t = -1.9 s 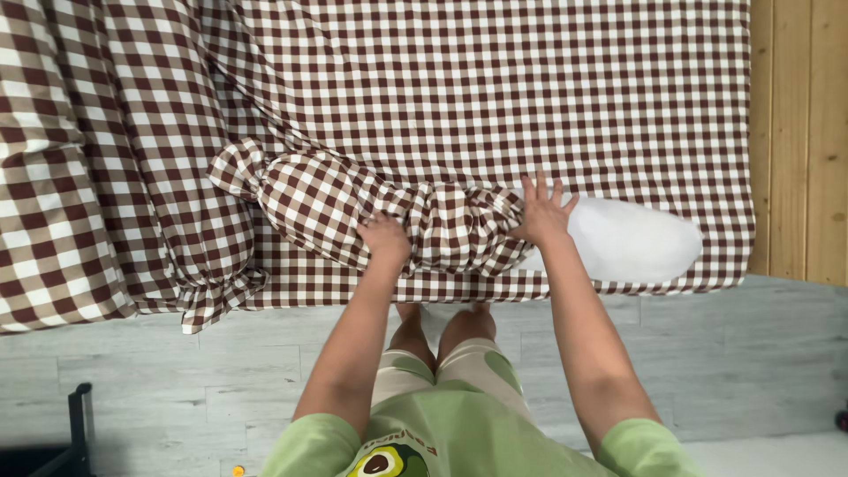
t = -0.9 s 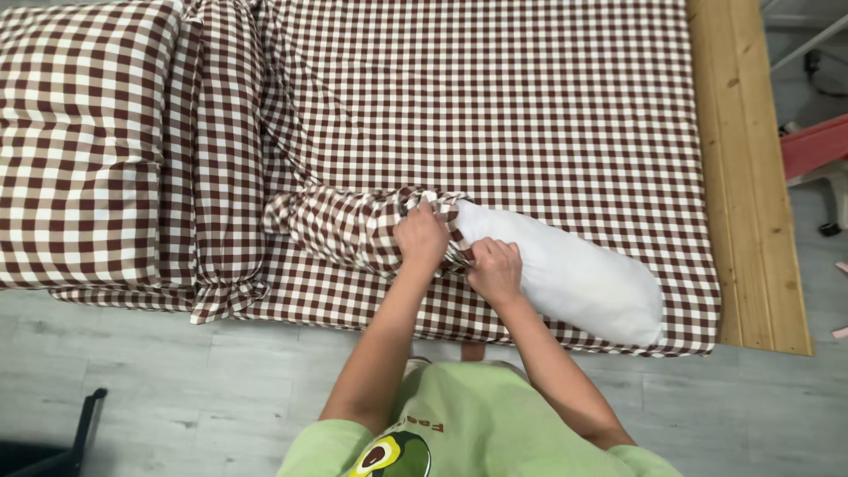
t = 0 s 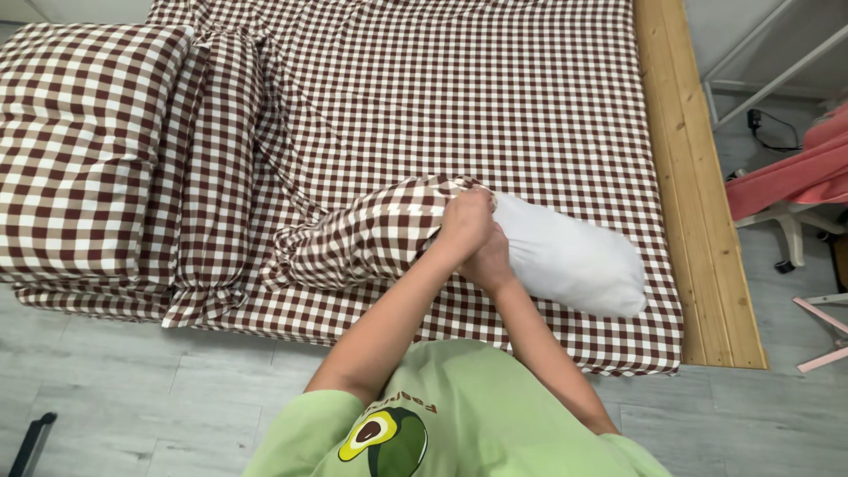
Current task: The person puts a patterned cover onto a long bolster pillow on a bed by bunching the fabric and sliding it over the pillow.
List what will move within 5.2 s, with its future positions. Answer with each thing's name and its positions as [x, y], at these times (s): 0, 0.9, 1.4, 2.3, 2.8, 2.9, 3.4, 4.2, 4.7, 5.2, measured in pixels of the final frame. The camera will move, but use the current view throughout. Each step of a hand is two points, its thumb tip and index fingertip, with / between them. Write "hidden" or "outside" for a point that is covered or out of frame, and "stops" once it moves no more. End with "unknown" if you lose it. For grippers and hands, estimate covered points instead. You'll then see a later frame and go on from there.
brown and white checkered bolster cover: [378, 233] [435, 167] [460, 110] [440, 150] [442, 157] [439, 158] [455, 158] [440, 154] [429, 153] [444, 169]
long white bolster pillow: [559, 257] [526, 269] [518, 286] [475, 278] [494, 278] [505, 275] [524, 270] [489, 276] [477, 278] [480, 289]
left hand: [484, 209]/[483, 206] [460, 240]/[451, 245] [495, 184]/[491, 165] [457, 196]/[441, 205] [483, 195]/[482, 181] [489, 199]/[489, 186] [489, 213]/[470, 200] [483, 206]/[471, 185] [479, 200]/[467, 192] [500, 227]/[486, 225]
right hand: [461, 248]/[459, 238] [541, 188]/[549, 171] [565, 158]/[549, 160] [476, 222]/[522, 185] [473, 240]/[525, 201] [502, 235]/[529, 198] [545, 194]/[548, 186] [516, 200]/[512, 201] [505, 203]/[504, 197] [518, 208]/[512, 203]

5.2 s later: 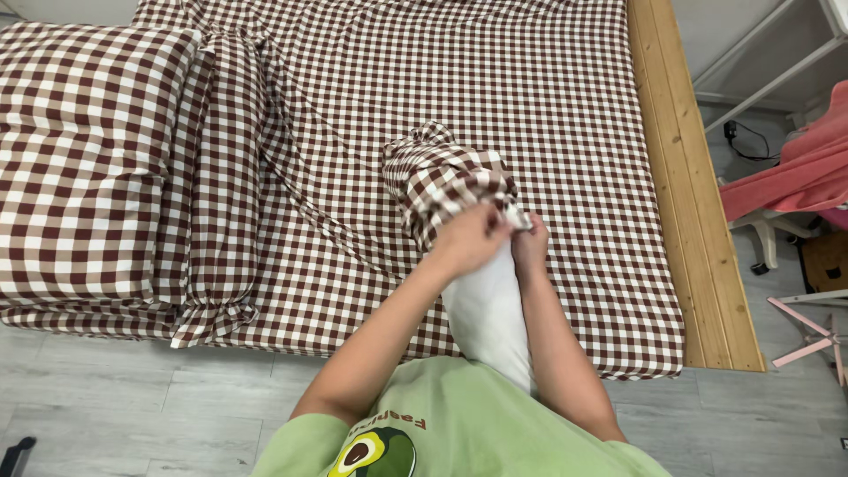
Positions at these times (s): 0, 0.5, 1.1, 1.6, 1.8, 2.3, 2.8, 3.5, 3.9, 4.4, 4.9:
brown and white checkered bolster cover: [448, 182] [457, 194] [479, 142] [476, 171] [481, 145] [457, 146] [452, 166] [464, 169] [467, 181] [456, 164] [470, 139]
long white bolster pillow: [488, 305] [501, 314] [517, 275] [517, 300] [494, 281] [471, 284] [470, 306] [478, 314] [478, 321] [490, 320] [531, 271]
left hand: [513, 244]/[496, 240] [511, 256]/[502, 253] [462, 184]/[458, 172] [481, 221]/[472, 237] [470, 167]/[452, 174] [432, 176]/[429, 173] [416, 195]/[420, 197] [446, 196]/[441, 207] [437, 209]/[436, 212] [475, 216]/[467, 218] [452, 186]/[456, 184]
right hand: [522, 219]/[515, 215] [538, 227]/[530, 227] [551, 196]/[541, 201] [547, 212]/[538, 216] [536, 195]/[531, 210] [511, 196]/[504, 195] [483, 231]/[481, 226] [482, 234]/[488, 239] [485, 265]/[490, 259] [476, 248]/[491, 193] [557, 174]/[554, 177]

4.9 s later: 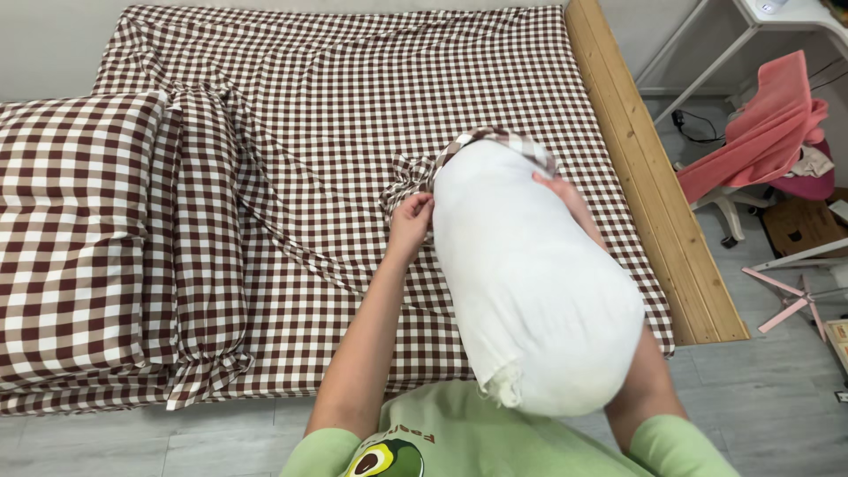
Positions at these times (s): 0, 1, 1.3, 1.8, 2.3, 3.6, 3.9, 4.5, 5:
brown and white checkered bolster cover: [444, 154] [447, 164] [453, 172] [451, 178] [455, 193] [465, 199] [478, 225] [439, 187] [468, 197]
long white bolster pillow: [523, 272] [511, 310] [515, 318] [516, 330] [501, 340] [523, 347] [538, 366] [521, 344] [522, 337]
left hand: [433, 202]/[437, 199] [410, 192]/[414, 192] [434, 200]/[432, 196] [403, 203]/[405, 189] [437, 205]/[431, 190] [470, 235]/[462, 227] [462, 282]/[461, 282] [467, 220]/[471, 206] [433, 222]/[434, 198]
right hand: [532, 175]/[530, 178] [524, 208]/[521, 203] [518, 217]/[517, 209] [511, 230]/[509, 223] [493, 240]/[493, 218] [524, 231]/[553, 191] [544, 273]/[548, 263] [482, 237]/[478, 203] [526, 215]/[510, 206]

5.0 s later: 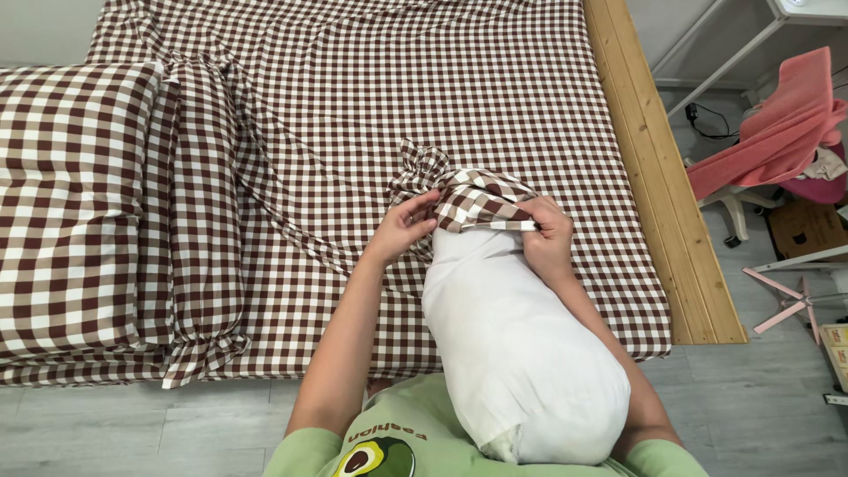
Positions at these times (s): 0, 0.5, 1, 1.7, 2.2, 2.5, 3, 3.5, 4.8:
brown and white checkered bolster cover: [470, 197] [449, 186] [436, 194] [464, 215] [458, 195] [456, 183] [469, 188] [454, 183] [396, 263]
long white bolster pillow: [517, 342] [520, 346] [514, 346] [516, 355] [511, 334] [506, 336] [518, 344] [567, 289] [382, 120]
left hand: [433, 221]/[435, 197] [449, 217]/[447, 220] [460, 232]/[457, 233] [417, 210]/[423, 208] [422, 203]/[419, 206] [419, 192]/[416, 193] [439, 188]/[437, 194] [468, 219]/[467, 223] [371, 183]/[338, 179]
right hand: [527, 220]/[512, 210] [486, 239]/[494, 192] [466, 206]/[475, 197] [486, 280]/[478, 264] [489, 249]/[501, 211] [475, 251]/[510, 247] [459, 264]/[457, 265] [560, 216]/[546, 222] [428, 214]/[424, 233]

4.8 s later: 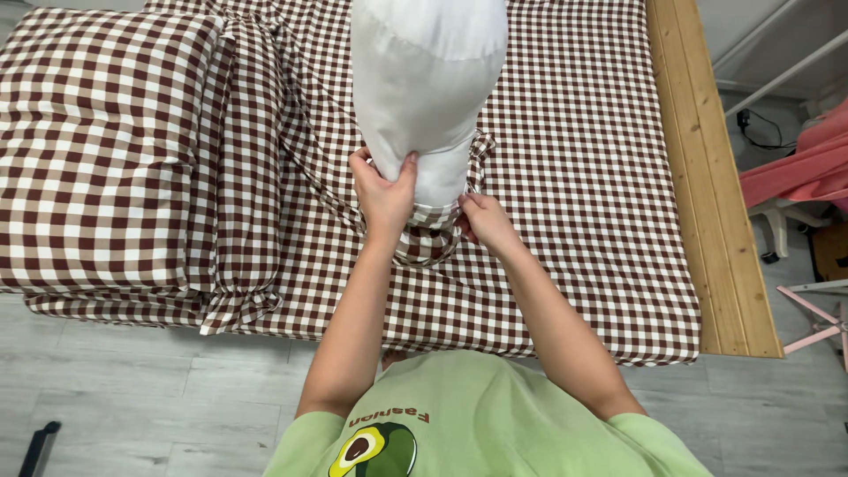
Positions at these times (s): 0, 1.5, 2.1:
brown and white checkered bolster cover: [424, 238] [437, 288] [468, 188]
long white bolster pillow: [427, 93] [450, 196] [510, 331]
left hand: [410, 154]/[377, 147] [440, 249]/[435, 207] [460, 221]/[455, 219]
right hand: [461, 194]/[455, 213] [517, 178]/[503, 186] [530, 252]/[553, 251]

